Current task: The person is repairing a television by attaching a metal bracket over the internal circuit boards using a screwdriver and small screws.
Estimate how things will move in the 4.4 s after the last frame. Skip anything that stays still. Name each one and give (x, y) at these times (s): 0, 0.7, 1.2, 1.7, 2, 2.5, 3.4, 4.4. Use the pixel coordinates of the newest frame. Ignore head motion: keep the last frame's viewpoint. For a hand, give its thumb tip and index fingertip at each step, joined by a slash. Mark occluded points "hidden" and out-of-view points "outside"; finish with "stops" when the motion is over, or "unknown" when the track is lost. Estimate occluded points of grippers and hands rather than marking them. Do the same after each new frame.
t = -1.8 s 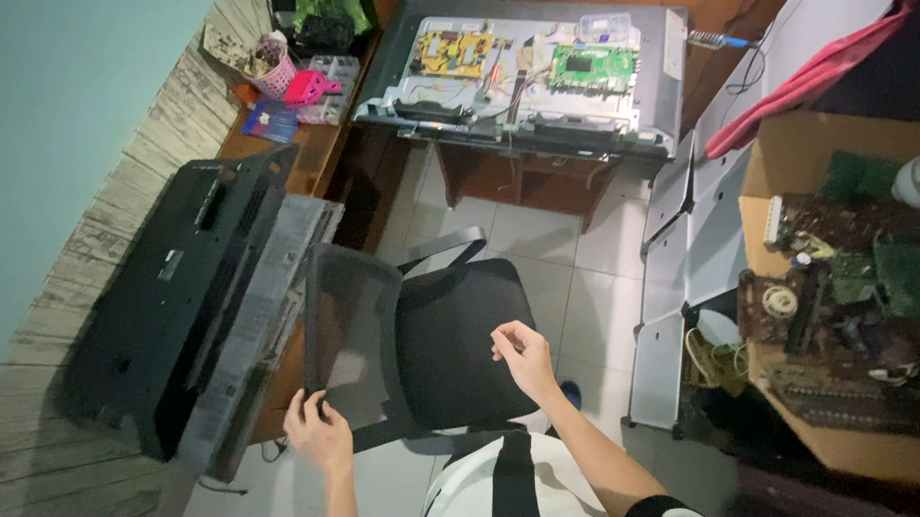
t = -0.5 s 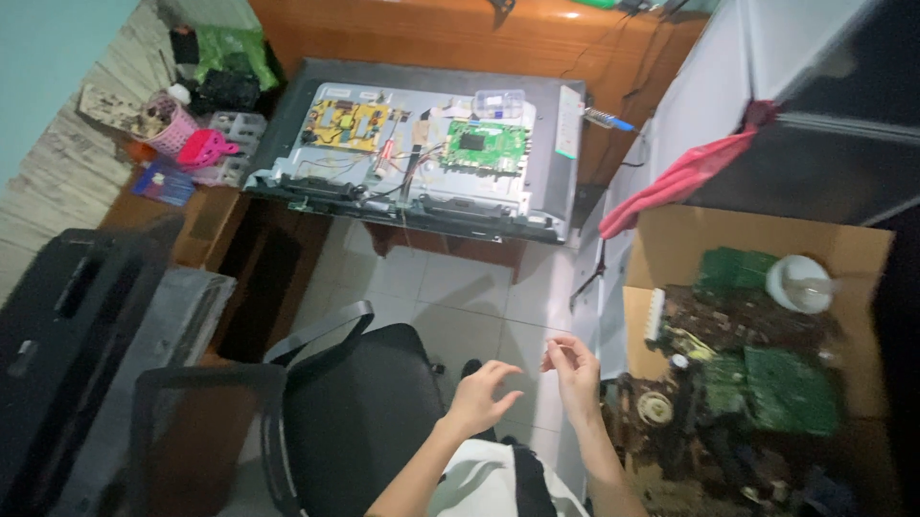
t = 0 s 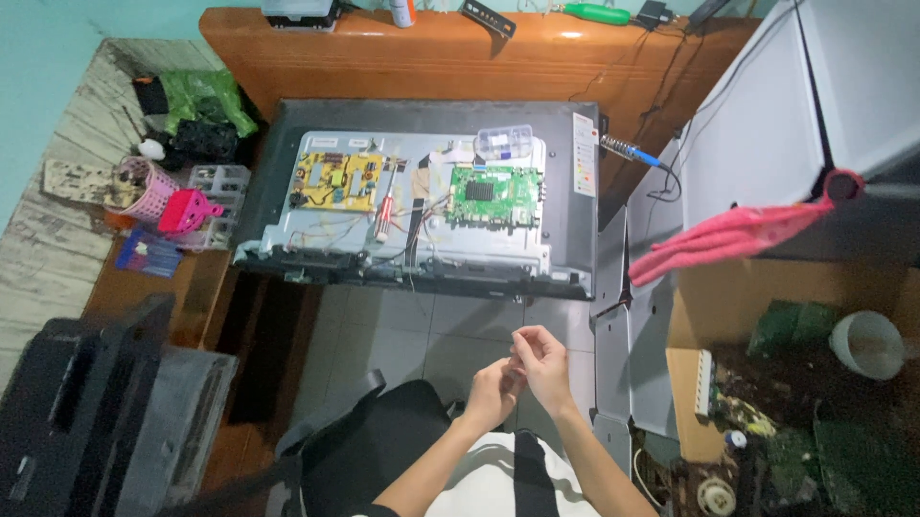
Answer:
left hand: (523, 376)/(522, 382) (461, 252)/(477, 248) (452, 203)/(458, 226) (413, 165)/(416, 161) (391, 165)/(399, 156) (394, 168)/(401, 152) (441, 172)/(437, 169) (442, 170)/(435, 166)
right hand: (516, 338)/(514, 341) (502, 223)/(497, 224) (482, 168)/(480, 170) (471, 154)/(467, 155) (435, 171)/(433, 171) (429, 185)/(431, 185) (428, 198)/(430, 200) (429, 198)/(430, 200)

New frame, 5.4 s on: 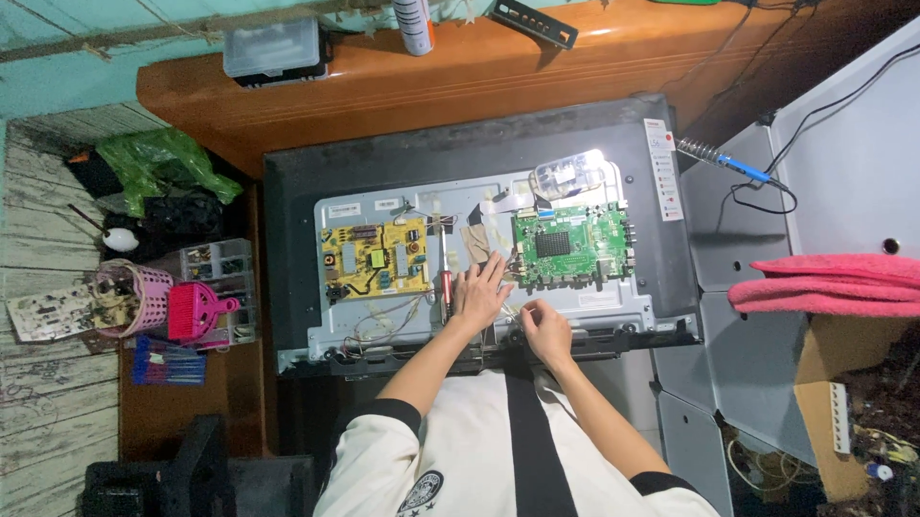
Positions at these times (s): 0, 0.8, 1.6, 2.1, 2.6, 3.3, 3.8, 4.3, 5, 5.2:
small clear plastic screw box: (569, 175) (569, 175) (569, 175) (575, 174) (570, 174) (546, 271) (538, 271) (542, 270) (559, 294) (562, 299)
left hand: (513, 284)/(504, 258) (512, 289)/(495, 257) (520, 276)/(502, 233) (549, 201)/(550, 166) (552, 198)/(548, 161) (536, 305)/(523, 259) (542, 311)/(520, 259) (545, 313)/(517, 255) (555, 329)/(553, 295) (563, 334)/(559, 318)
right hand: (524, 312)/(525, 311) (523, 310)/(524, 309) (545, 254)/(547, 250) (553, 234)/(552, 234) (562, 244)/(560, 244) (549, 279)/(546, 287) (541, 284)/(544, 303) (582, 273)/(551, 300) (584, 321)/(602, 258) (578, 337)/(590, 264)

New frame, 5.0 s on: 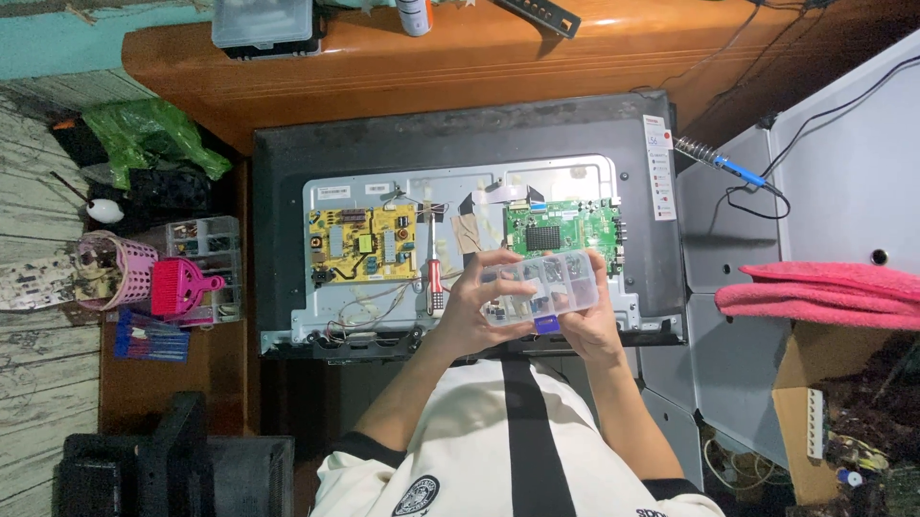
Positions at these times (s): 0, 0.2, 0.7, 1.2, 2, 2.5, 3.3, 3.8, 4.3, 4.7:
small clear plastic screw box: (539, 289) (541, 294) (525, 308) (513, 315) (499, 296) (492, 302) (484, 306) (486, 308) (484, 302) (478, 301)
left hand: (533, 325)/(532, 289) (540, 330)/(536, 313) (512, 281)/(506, 280) (469, 232)/(470, 213) (439, 253)/(473, 250) (425, 259)/(449, 241) (418, 259)/(416, 220) (418, 265)/(409, 220) (422, 255)/(420, 219) (418, 254)/(416, 218)
right hand: (564, 318)/(585, 254) (556, 334)/(573, 259) (533, 344)/(549, 271) (529, 351)/(546, 276) (517, 327)/(545, 263) (513, 329)/(541, 267) (505, 336)/(536, 271) (509, 337)/(537, 269) (502, 335)/(531, 267) (499, 337)/(526, 268)

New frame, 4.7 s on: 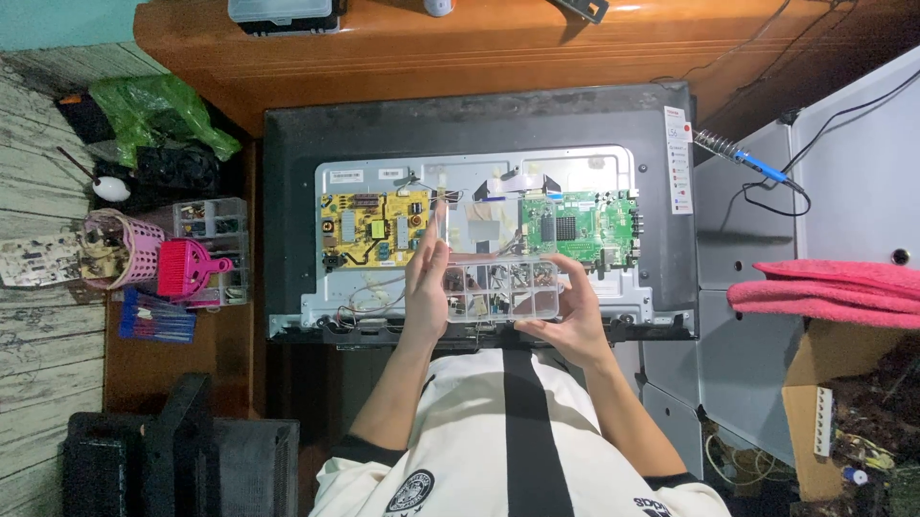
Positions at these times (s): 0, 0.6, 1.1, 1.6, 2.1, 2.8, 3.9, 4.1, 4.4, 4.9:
small clear plastic screw box: (500, 289) (502, 287) (493, 277) (498, 274) (493, 248) (487, 237) (489, 238) (492, 238) (487, 237) (478, 234)
left hand: (442, 239)/(439, 202) (450, 241)/(442, 202) (441, 239)/(437, 204) (453, 237)/(446, 204) (453, 210)/(444, 174) (447, 198)/(446, 167) (446, 203)/(443, 173) (453, 207)/(446, 176) (448, 208)/(441, 177) (440, 212)/(430, 183)
right hand: (517, 326)/(547, 257) (553, 272)/(540, 272) (540, 266)/(535, 267) (535, 262)/(537, 262) (531, 234)/(532, 236) (522, 235)/(522, 229) (534, 231)/(530, 229) (539, 232)/(535, 230) (541, 223)/(534, 221) (534, 222)/(525, 217)

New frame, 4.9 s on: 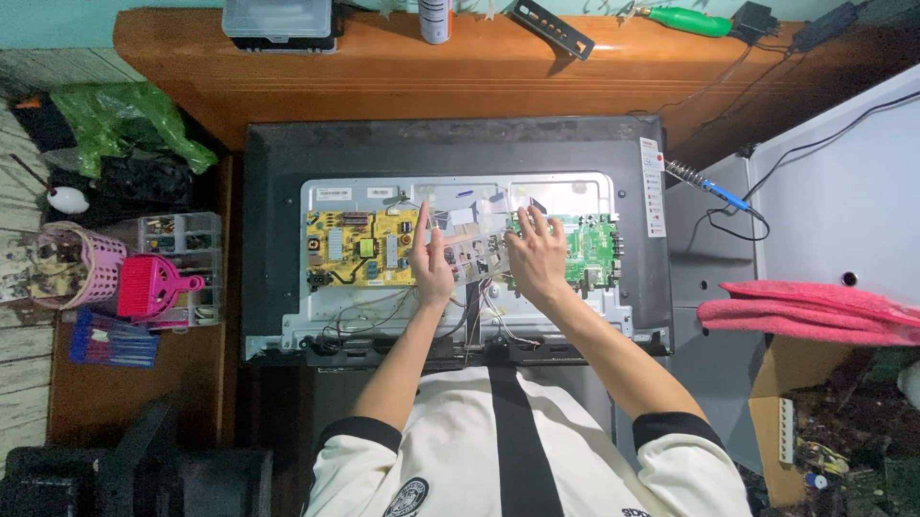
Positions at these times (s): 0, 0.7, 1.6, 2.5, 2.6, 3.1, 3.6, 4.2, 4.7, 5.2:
red-handled screwdriver: (442, 300) (442, 300) (442, 300) (439, 282) (438, 280) (436, 271) (449, 295) (509, 324) (490, 319) (479, 331)
left hand: (436, 234)/(426, 204) (425, 228)/(420, 206) (443, 226)/(429, 201) (448, 251)/(435, 217) (445, 260)/(434, 229) (439, 288)/(427, 260) (454, 300)/(439, 271) (508, 330)/(501, 299) (507, 302)/(503, 302) (491, 305)/(491, 307)
right hand: (522, 243)/(513, 238) (516, 274)/(512, 269) (532, 314)/(529, 310) (535, 318)/(533, 314) (535, 317)/(532, 312) (524, 321)/(524, 315) (526, 311)/(528, 304) (545, 273)/(551, 259) (507, 306)/(510, 296) (494, 306)/(499, 296)

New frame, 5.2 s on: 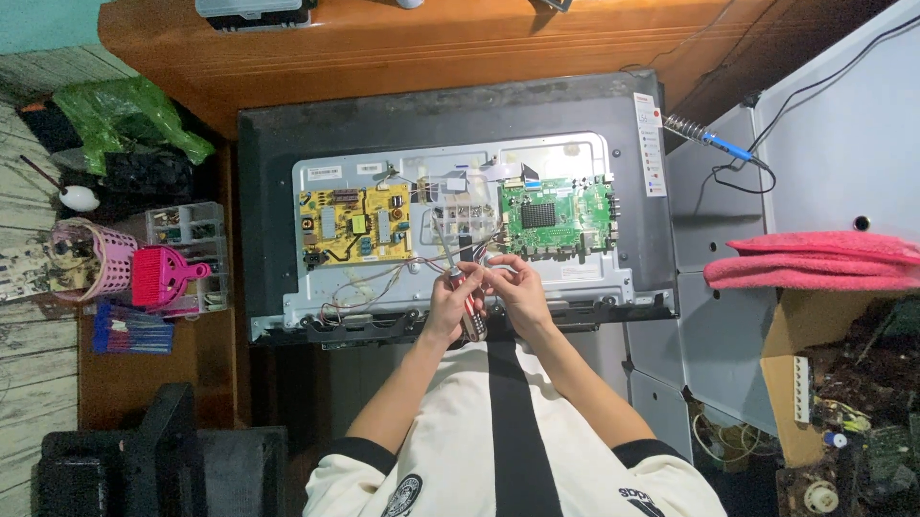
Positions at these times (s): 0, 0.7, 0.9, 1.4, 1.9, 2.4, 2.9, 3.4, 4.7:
red-handled screwdriver: (464, 292) (448, 273) (448, 277) (455, 290) (467, 284) (462, 288) (438, 282) (454, 218) (450, 227)
black metal bracket with cutouts: (555, 3) (555, 3) (555, 3) (555, 3) (555, 3) (555, 3) (555, 3) (555, 3) (532, 72)
left hand: (482, 270)/(482, 273) (452, 241)/(453, 246) (434, 229)/(437, 234) (424, 225)/(429, 227) (436, 255)/(437, 258) (447, 272)/(448, 270) (425, 250)/(428, 253) (436, 185)/(440, 185) (442, 190)/(444, 195)
right hand: (485, 272)/(491, 262) (447, 304)/(450, 289) (447, 316)/(451, 298) (452, 324)/(458, 311) (445, 310)/(441, 287) (435, 307)/(434, 289) (435, 280)/(425, 287) (464, 229)/(469, 246) (568, 124)/(570, 122)

